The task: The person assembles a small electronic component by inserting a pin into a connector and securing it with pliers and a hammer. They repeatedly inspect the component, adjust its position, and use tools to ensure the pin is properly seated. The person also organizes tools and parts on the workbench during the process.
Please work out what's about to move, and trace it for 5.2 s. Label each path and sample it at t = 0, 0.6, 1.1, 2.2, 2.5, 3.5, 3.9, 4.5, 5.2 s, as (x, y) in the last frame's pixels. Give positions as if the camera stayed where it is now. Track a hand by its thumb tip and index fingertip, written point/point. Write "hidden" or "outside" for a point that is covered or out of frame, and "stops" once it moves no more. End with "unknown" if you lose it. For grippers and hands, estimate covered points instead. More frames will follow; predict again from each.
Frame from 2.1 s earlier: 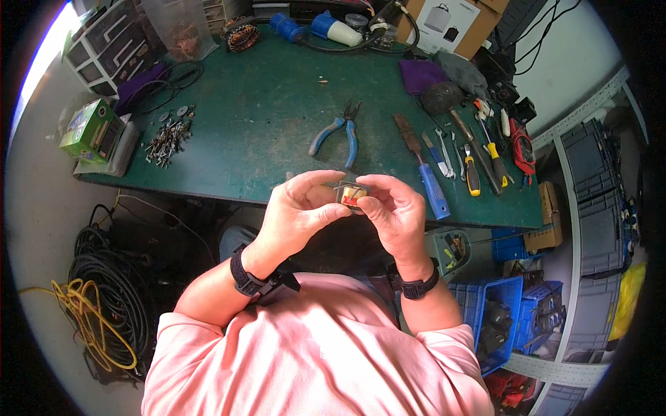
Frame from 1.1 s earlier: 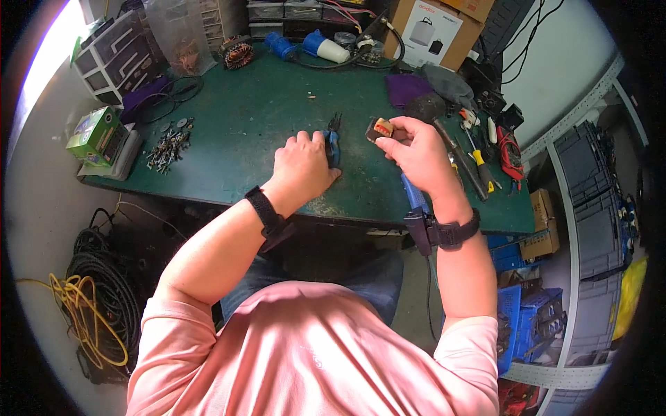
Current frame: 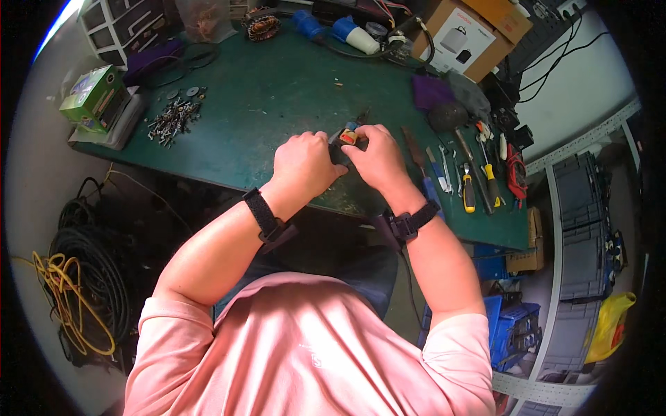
small transformer with yellow and red coil: (348, 138) (348, 140) (347, 140) (342, 138) (342, 138) (342, 138) (342, 138) (322, 135) (313, 108)
dark rubber mallet: (463, 142) (463, 142) (463, 142) (468, 139) (495, 128) hidden (393, 136) (493, 134) (464, 132)
left hand: (340, 170)/(318, 153) (340, 169)/(319, 154) (339, 169)/(318, 154) (329, 221)/(323, 216) (404, 236)/(399, 227) (586, 171)/(565, 137) (418, 191)/(414, 206) (315, 144)/(320, 122) (321, 119)/(318, 110)
right hand: (346, 147)/(356, 135) (352, 152)/(362, 138) (347, 151)/(356, 144) (479, 164)/(488, 160) (494, 176)/(484, 185) (529, 193)/(534, 156) (399, 216)/(400, 210) (492, 192)/(494, 192) (475, 163)/(486, 154)

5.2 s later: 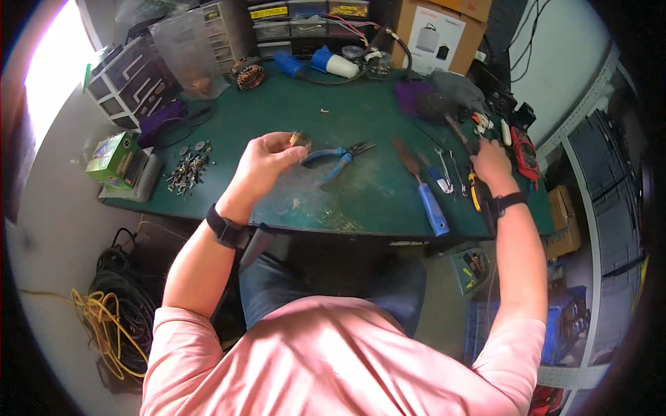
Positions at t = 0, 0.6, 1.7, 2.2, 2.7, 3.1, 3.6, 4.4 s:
small transformer with yellow and red coil: (301, 142) (328, 193) (330, 211) (332, 212) (335, 218) (332, 216) (334, 224) (338, 224)
left hand: (305, 151)/(304, 144) (306, 195)/(333, 183) (327, 228)/(323, 188) (327, 222)/(330, 203) (323, 222)/(336, 213) (323, 226)/(330, 205) (329, 234)/(335, 205) (329, 233)/(332, 203)
right hand: (475, 156)/(484, 144) (324, 211)/(325, 175) (326, 229)/(331, 194) (330, 229)/(330, 199) (328, 236)/(331, 203) (328, 235)/(332, 198) (338, 234)/(338, 213) (336, 237)/(338, 208)

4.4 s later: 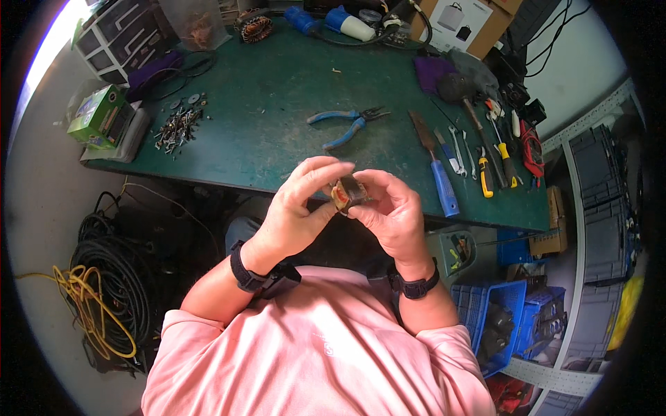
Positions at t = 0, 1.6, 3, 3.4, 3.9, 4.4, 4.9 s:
left hand: (339, 204)/(348, 170) (345, 215)/(347, 185) (343, 221)/(343, 179) (352, 219)/(348, 171) (347, 212)/(344, 177) (345, 217)/(351, 180) (343, 214)/(349, 185)
right hand: (349, 209)/(354, 177) (348, 215)/(356, 186) (346, 216)/(353, 182) (373, 198)/(359, 176) (361, 209)/(360, 172) (355, 220)/(363, 178) (356, 216)/(364, 187)

